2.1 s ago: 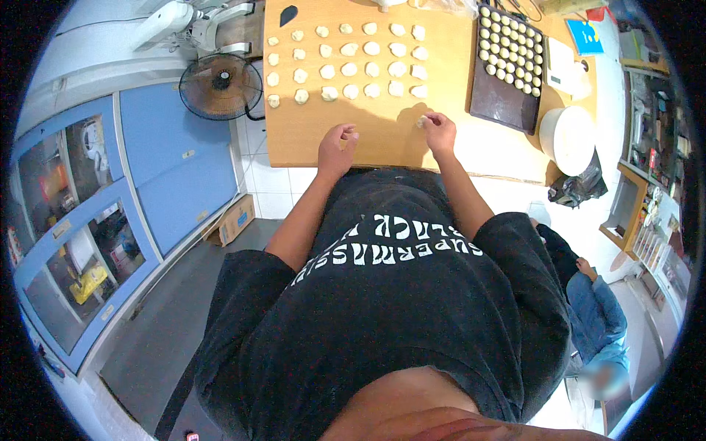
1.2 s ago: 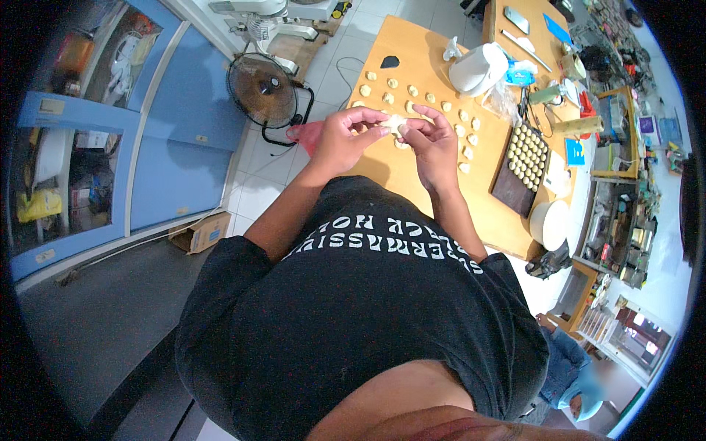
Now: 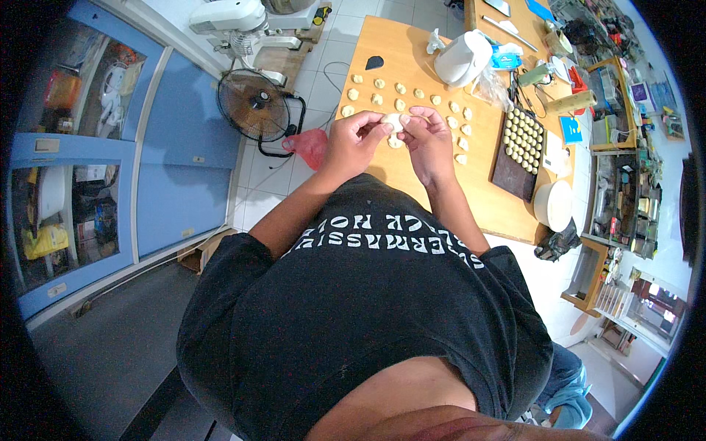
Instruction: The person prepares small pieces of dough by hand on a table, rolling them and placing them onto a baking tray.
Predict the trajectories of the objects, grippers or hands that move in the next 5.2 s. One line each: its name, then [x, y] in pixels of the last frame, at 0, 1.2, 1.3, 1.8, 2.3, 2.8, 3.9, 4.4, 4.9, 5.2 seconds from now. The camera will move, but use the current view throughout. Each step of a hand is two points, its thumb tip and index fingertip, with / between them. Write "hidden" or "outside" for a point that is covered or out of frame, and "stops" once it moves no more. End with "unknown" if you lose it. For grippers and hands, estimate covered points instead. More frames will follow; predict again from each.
small pale dough piece: [394, 121] [396, 120] [395, 121] [397, 135] [397, 138] [442, 151] [472, 153] [476, 158] stops
left hand: [387, 128]/[385, 122] [381, 129]/[382, 123] [382, 130]/[384, 124] [386, 142]/[387, 128] [389, 143]/[388, 137] [430, 151]/[431, 146] [465, 152]/[465, 153] [472, 154]/[470, 151] [468, 157]/[468, 154] [470, 164]/[474, 164]
right hand: [404, 118]/[409, 109] [397, 128]/[400, 121] [396, 131]/[400, 123] [407, 132]/[403, 132] [400, 145]/[398, 143] [445, 159]/[447, 148] [478, 163]/[483, 148] [482, 164]/[479, 154] [481, 165]/[485, 149] [477, 164]/[481, 155]

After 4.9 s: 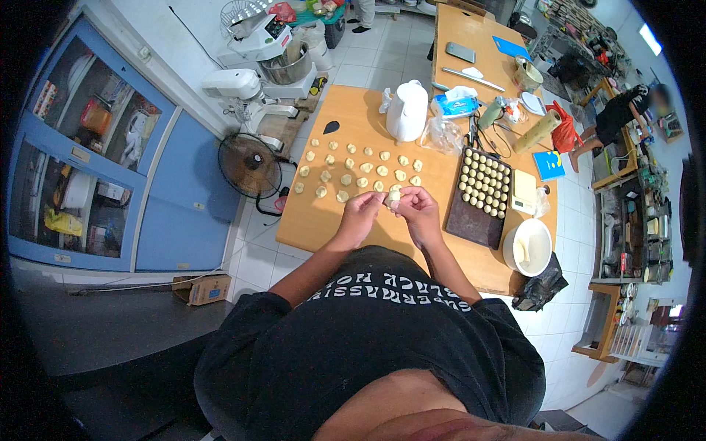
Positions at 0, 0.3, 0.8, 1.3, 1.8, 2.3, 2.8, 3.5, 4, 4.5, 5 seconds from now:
small pale dough piece: [393, 198] [394, 203] [391, 199] [389, 201] [384, 202] [394, 195] [394, 194] [391, 199] [397, 202] [372, 201] [343, 190]
left hand: [382, 199]/[386, 197] [386, 206]/[394, 206] [383, 200]/[389, 204] [386, 205]/[385, 198] [386, 207]/[381, 200] [386, 203]/[386, 193] [387, 200]/[387, 191] [390, 204]/[387, 198] [386, 206]/[388, 198] [365, 199]/[347, 176] [338, 192]/[340, 176]
right hand: [393, 204]/[400, 189] [392, 205]/[398, 195] [390, 206]/[391, 196] [397, 200]/[407, 189] [393, 202]/[389, 201] [395, 202]/[398, 192] [397, 198]/[399, 188] [397, 203]/[399, 195] [398, 206]/[403, 200] [374, 204]/[380, 200] [346, 190]/[344, 189]

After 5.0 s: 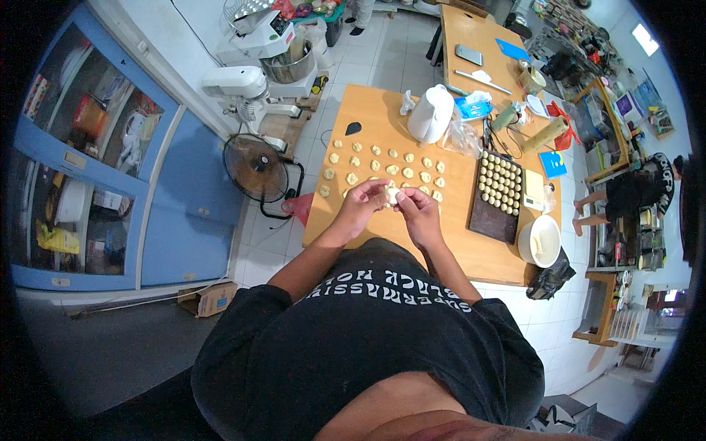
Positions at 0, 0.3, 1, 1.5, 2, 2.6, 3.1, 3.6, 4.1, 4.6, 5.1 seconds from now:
small pale dough piece: [392, 195] [383, 198] [378, 198] [369, 201] [368, 206] [363, 204] [376, 211] [418, 235] hidden hidden hidden
left hand: [386, 197]/[386, 180] [376, 200]/[375, 197] [372, 202]/[374, 192] [363, 197]/[365, 196] [363, 205]/[365, 201] [357, 197]/[360, 204] [374, 204]/[368, 198] [353, 203]/[344, 201] [354, 233]/[354, 213] stops
right hand: [398, 196]/[394, 195] [390, 196]/[387, 197] [380, 198]/[386, 189] [366, 206]/[370, 198] [373, 203]/[370, 200] [362, 210]/[367, 201] [375, 213]/[375, 204] [420, 233]/[420, 234] [418, 245]/[427, 233] [421, 242]/[436, 235] [432, 238]/[449, 236]

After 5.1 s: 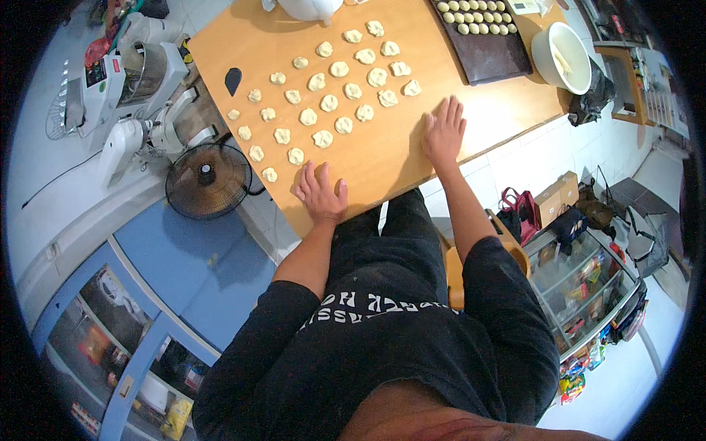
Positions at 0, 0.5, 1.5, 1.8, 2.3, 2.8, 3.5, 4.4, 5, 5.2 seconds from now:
right hand: [427, 118]/[444, 101] [413, 116]/[435, 98] [391, 133]/[410, 108] [401, 134]/[420, 110] [379, 144]/[398, 115] [390, 147]/[407, 120] [410, 124]/[432, 107] [385, 139]/[401, 116] [390, 163]/[407, 137] [395, 128]/[417, 106]

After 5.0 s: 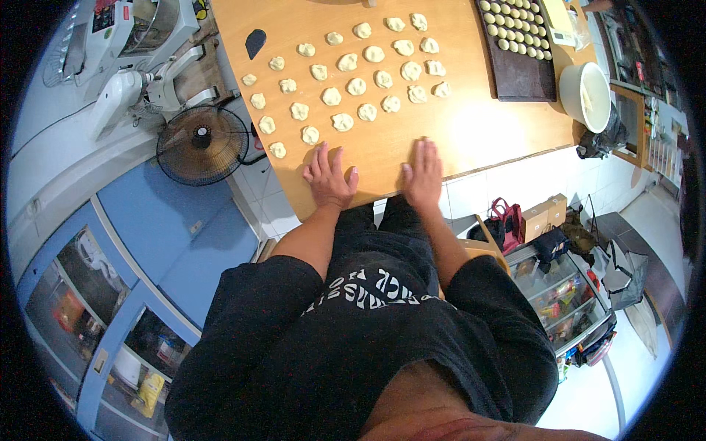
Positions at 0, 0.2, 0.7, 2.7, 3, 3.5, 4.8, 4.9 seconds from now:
small pale dough piece: hidden hidden hidden [462, 129] [518, 132] [568, 94] [496, 45] [495, 45]
left hand: [354, 170]/[340, 148] [356, 170]/[340, 146] [355, 171]/[341, 146] [352, 166]/[338, 145] [360, 155]/[340, 139] [388, 154]/[365, 144] [411, 145]/[385, 135] [409, 146]/[383, 137]
right hand: [405, 159]/[427, 137] [418, 125]/[445, 109] [409, 138]/[434, 116] [456, 131]/[461, 116] [516, 130]/[509, 109] [563, 85]/[548, 80] [487, 53]/[489, 42] [487, 52]/[489, 41]

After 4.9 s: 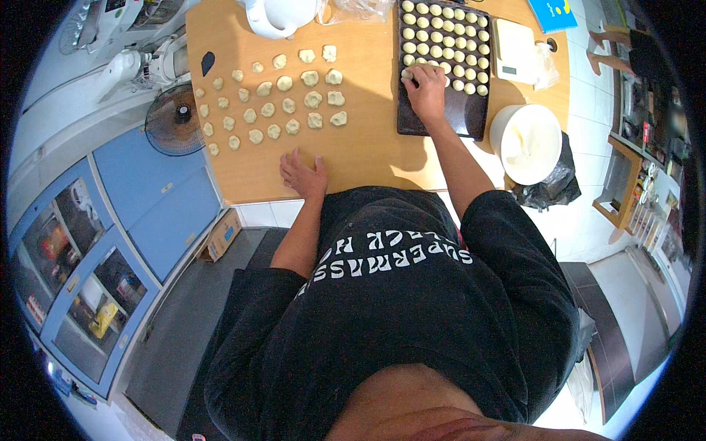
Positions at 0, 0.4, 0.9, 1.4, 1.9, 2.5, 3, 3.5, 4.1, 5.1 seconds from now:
small pale dough piece: [339, 118] [339, 118] [339, 118] [339, 118] [339, 120] [357, 133] [374, 171] [372, 178] [312, 189] [285, 226]
left hand: [318, 159]/[295, 149] [318, 159]/[295, 149] [318, 159]/[296, 150] [325, 161]/[304, 149] [342, 127]/[335, 114] [352, 124]/[355, 120] [354, 145]/[346, 133] [359, 145]/[360, 142] [316, 165]/[319, 151] [290, 204]/[273, 162]
right hand: [406, 80]/[408, 68] [414, 84]/[415, 73] [420, 83]/[420, 71] [421, 104]/[425, 93] [391, 139]/[392, 129] [381, 137]/[382, 120] [379, 158]/[378, 147] [379, 161]/[379, 152] [332, 171]/[333, 160] [315, 194]/[321, 183]

